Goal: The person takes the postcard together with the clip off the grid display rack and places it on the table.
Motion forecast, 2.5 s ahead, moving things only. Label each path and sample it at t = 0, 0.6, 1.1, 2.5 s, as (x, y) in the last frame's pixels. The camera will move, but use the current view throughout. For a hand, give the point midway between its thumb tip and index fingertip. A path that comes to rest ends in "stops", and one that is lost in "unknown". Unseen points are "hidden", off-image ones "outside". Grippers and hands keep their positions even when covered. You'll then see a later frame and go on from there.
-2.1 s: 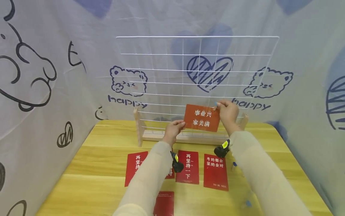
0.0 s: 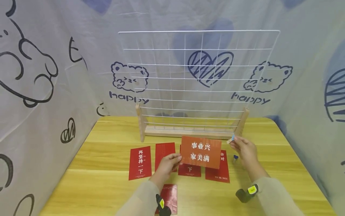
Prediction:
orange-red postcard with white characters: (201, 152) (200, 166) (199, 180) hidden
wooden clip with light blue heart: (231, 139) (237, 153) (240, 162) hidden
left hand: (180, 153) (180, 166) (178, 180) unknown
right hand: (230, 136) (236, 148) (237, 156) unknown

